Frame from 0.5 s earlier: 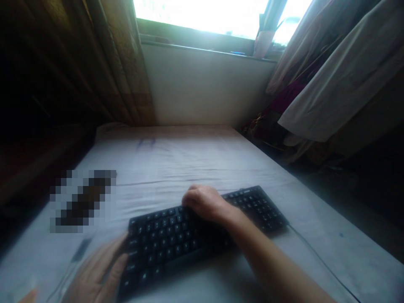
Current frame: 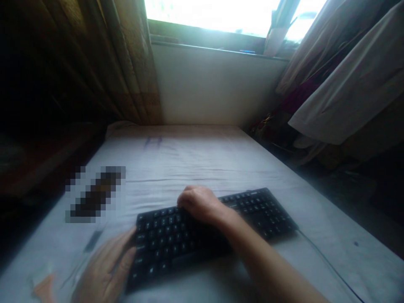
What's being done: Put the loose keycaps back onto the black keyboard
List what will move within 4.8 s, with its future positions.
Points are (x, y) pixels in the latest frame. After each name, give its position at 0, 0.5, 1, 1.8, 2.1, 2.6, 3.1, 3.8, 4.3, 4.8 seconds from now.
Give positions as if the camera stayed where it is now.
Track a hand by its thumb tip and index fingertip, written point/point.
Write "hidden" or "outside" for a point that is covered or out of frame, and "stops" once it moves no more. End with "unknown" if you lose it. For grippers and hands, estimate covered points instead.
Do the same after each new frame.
small crumpled white wipe: hidden hidden hidden hidden hidden hidden (187, 211) (159, 214) (189, 210) (206, 204)
left hand: (130, 251)/(134, 232) (130, 252)/(135, 232) (128, 251)/(135, 232) (120, 246)/(129, 237) (120, 246)/(127, 230) (127, 249)/(136, 232) (130, 250)/(136, 231) (136, 253)/(137, 230) stops
right hand: (182, 203)/(178, 207) (169, 206)/(165, 210) (155, 209)/(152, 213) (141, 212)/(137, 217) (141, 206)/(136, 211) (141, 217)/(141, 220) (190, 211)/(191, 215) (164, 222)/(159, 220) (196, 215)/(188, 212) (214, 209)/(204, 205)

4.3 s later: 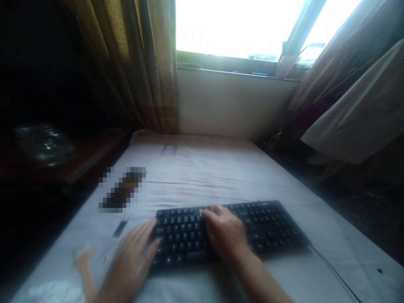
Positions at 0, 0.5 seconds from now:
small crumpled white wipe: (202, 212) (218, 208)
right hand: (208, 217)/(201, 214) (225, 214)/(216, 209)

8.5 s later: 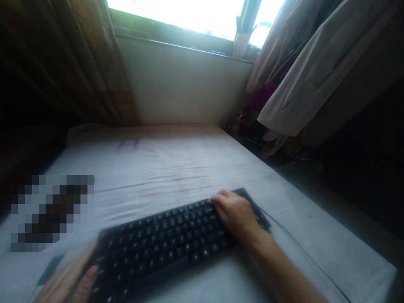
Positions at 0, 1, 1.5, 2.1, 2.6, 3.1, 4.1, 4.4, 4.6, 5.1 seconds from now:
small crumpled white wipe: (211, 199) (217, 199) (204, 204) (202, 203) (204, 208) (226, 210) (189, 258) (192, 265) (187, 262) (193, 221)
right hand: (215, 202)/(210, 203) (220, 203)/(215, 205) (208, 207)/(204, 211) (205, 205)/(203, 208) (209, 211)/(203, 213) (229, 207)/(228, 206) (199, 266)/(191, 257) (200, 263)/(192, 265) (194, 272)/(188, 268) (196, 222)/(192, 223)

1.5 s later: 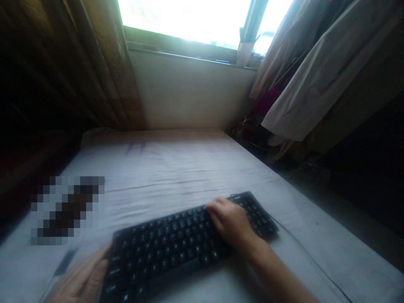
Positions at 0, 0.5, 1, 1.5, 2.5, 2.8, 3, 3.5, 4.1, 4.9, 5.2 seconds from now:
small crumpled white wipe: (208, 206) (206, 205) (208, 210) (230, 212) (193, 256) (197, 264) (191, 260) (197, 222) (193, 210) (190, 216) (183, 214)
right hand: (211, 209)/(208, 214) (209, 207)/(207, 211) (213, 213)/(207, 215) (232, 209)/(232, 209) (203, 265)/(196, 255) (204, 261)/(197, 263) (198, 270)/(192, 266) (201, 223)/(197, 224) (196, 209)/(194, 214) (194, 214)/(193, 220) (186, 212)/(184, 217)

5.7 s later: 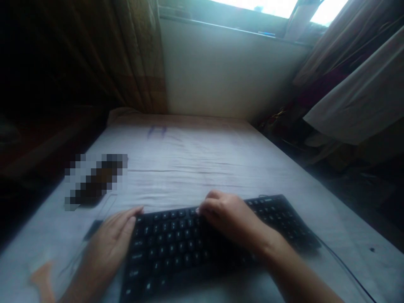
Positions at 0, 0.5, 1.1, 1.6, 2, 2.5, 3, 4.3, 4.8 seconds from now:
small crumpled white wipe: (198, 210) (216, 206) (196, 209) (208, 208) (191, 211) (215, 206) (202, 212) (223, 210) (175, 221)
right hand: (202, 210)/(200, 215) (221, 206)/(217, 211) (201, 208)/(197, 211) (213, 206)/(210, 210) (195, 213)/(192, 216) (221, 206)/(217, 211) (207, 211)/(204, 215) (229, 211)/(228, 217) (178, 220)/(180, 223)

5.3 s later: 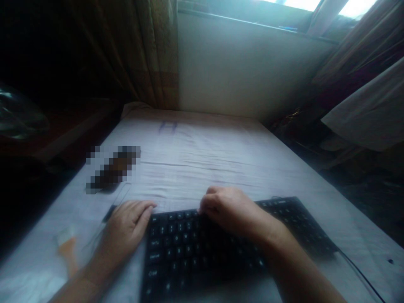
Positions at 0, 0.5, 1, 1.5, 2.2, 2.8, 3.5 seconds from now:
small crumpled white wipe: (200, 210) (178, 214) (201, 210) (184, 215) (207, 210) (186, 212) (210, 210)
right hand: (205, 209)/(204, 214) (182, 215)/(177, 215) (207, 209)/(201, 215) (190, 216)/(184, 219) (215, 209)/(208, 216) (191, 213)/(186, 217) (216, 209)/(209, 215)

